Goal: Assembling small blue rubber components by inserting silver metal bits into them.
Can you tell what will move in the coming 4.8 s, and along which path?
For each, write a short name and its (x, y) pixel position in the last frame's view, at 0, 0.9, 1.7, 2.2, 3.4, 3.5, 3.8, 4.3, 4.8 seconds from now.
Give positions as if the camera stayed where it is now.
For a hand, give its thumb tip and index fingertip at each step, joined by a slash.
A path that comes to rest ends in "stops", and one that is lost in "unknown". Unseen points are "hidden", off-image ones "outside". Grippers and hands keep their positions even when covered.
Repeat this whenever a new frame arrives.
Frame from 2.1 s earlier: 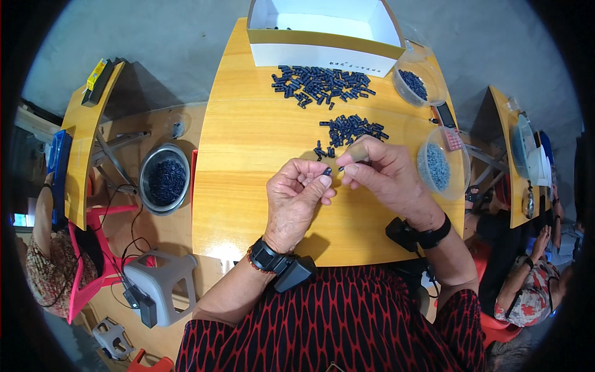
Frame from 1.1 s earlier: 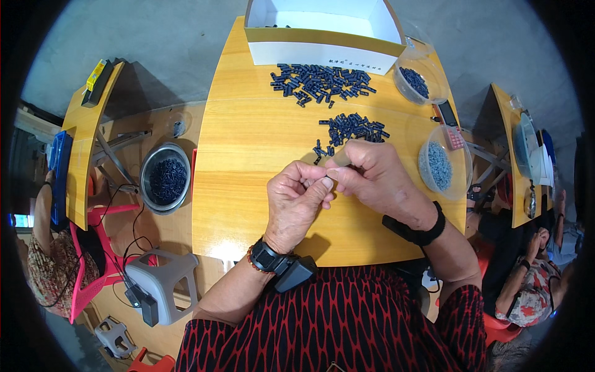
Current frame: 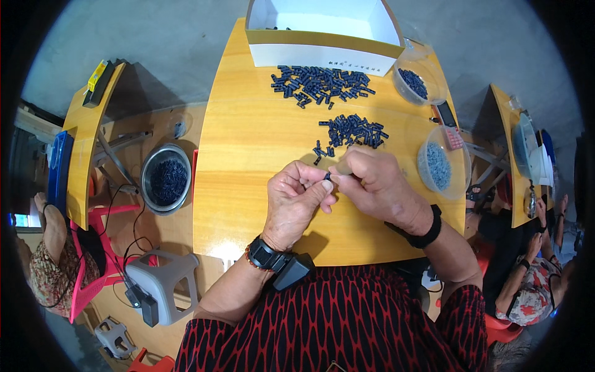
dark blue rubber sleeve: (327, 176) (332, 178) (330, 177) (330, 180) (194, 174) (185, 181) hidden hidden hidden
left hand: (327, 181)/(325, 176) (334, 184)/(327, 178) (325, 180)/(325, 176) (326, 181)/(327, 184) (197, 181)/(193, 172) (189, 188)/(185, 180) (175, 219)/(174, 218) (201, 224)/(205, 227) (166, 222)/(167, 221)
right hand: (339, 178)/(346, 177) (344, 176)/(348, 175) (332, 193)/(331, 171) (333, 191)/(339, 180) (376, 165)/(380, 166) (375, 164)/(379, 166) (372, 165)/(376, 166) (374, 171)/(379, 170) (371, 215)/(367, 215)

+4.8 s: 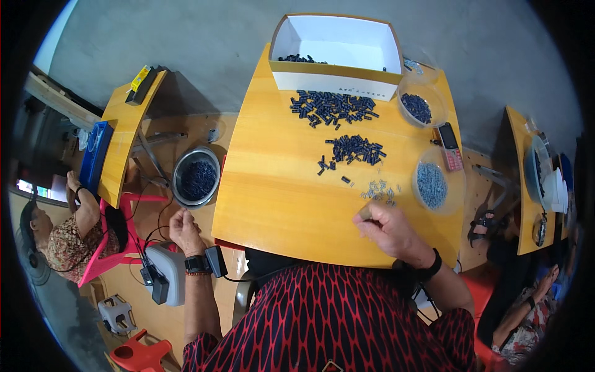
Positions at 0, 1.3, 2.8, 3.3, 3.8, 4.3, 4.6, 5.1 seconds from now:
dark blue rubber sleeve: (346, 179) (346, 179) (326, 177) (330, 183) (331, 183) (327, 183) (319, 184) (295, 171)
small dark blue insert: hidden (315, 143) (297, 140) (297, 140) (297, 140) (297, 140) (297, 140) (302, 153)
left hand: (192, 212)/(192, 211) (306, 144)/(307, 140) (325, 178)/(324, 169) (328, 186)/(324, 178) (329, 186)/(326, 181) (324, 184)/(321, 180) (318, 184)/(315, 180) (291, 172)/(289, 169)
right hand: (363, 224)/(360, 223) (366, 228)/(360, 228) (348, 182)/(345, 177) (340, 178)/(338, 172) (337, 177)/(337, 176) (334, 180)/(332, 178) (324, 178)/(325, 178) (305, 142)/(307, 136)

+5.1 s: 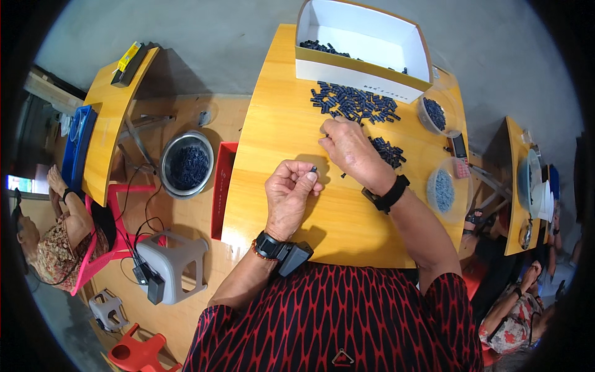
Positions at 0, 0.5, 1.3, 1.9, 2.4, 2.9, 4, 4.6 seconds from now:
dark blue rubber sleeve: (314, 169) (323, 176) (345, 180) (345, 180) (346, 182) (349, 178) (348, 181) (344, 188)
small dark blue insert: (329, 154) (338, 173) (357, 177) (355, 177) hidden hidden hidden hidden
left hand: (314, 172)/(311, 169) (322, 180)/(321, 175) (347, 182)/(347, 179) (345, 181)/(347, 179) (350, 182)/(351, 181) (346, 176)/(352, 179) (346, 184)/(351, 184) (346, 189)/(350, 191)
right hand: (326, 139)/(329, 133) (345, 171)/(342, 168) (362, 176)/(360, 172) (359, 177)/(358, 173) (359, 182)/(358, 176) (355, 190)/(362, 179) (362, 184)/(363, 181) (361, 202)/(368, 194)

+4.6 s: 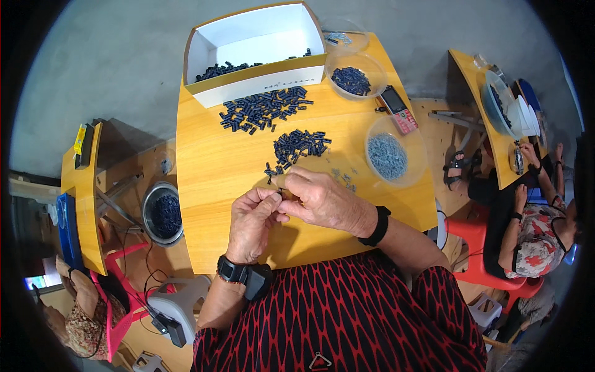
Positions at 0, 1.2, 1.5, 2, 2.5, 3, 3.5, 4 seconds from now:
left hand: (273, 195)/(278, 195) (255, 203)/(257, 204) (165, 224)/(164, 224) (193, 259)/(190, 261) (198, 262)/(200, 264) (160, 255)/(157, 255) (236, 207)/(235, 203) (267, 192)/(267, 186)
right hand: (286, 203)/(290, 193) (273, 220)/(276, 209) (313, 167)/(317, 165) (287, 173)/(282, 167) (290, 172)/(288, 170) (296, 165)/(291, 163) (297, 168)/(297, 169) (291, 178)/(295, 174)

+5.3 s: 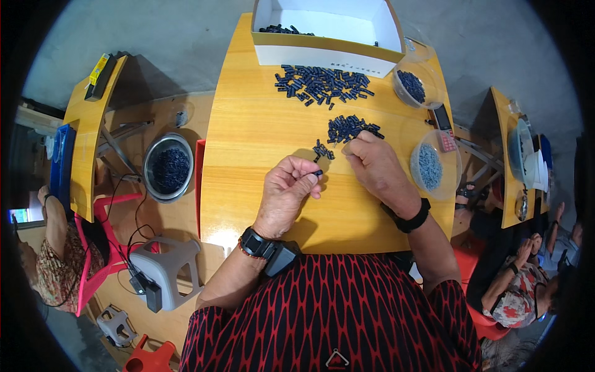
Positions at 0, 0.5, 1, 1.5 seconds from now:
right hand: (353, 155)/(353, 154) (352, 151)/(351, 148) (345, 150)/(346, 150) (343, 172)/(339, 168)

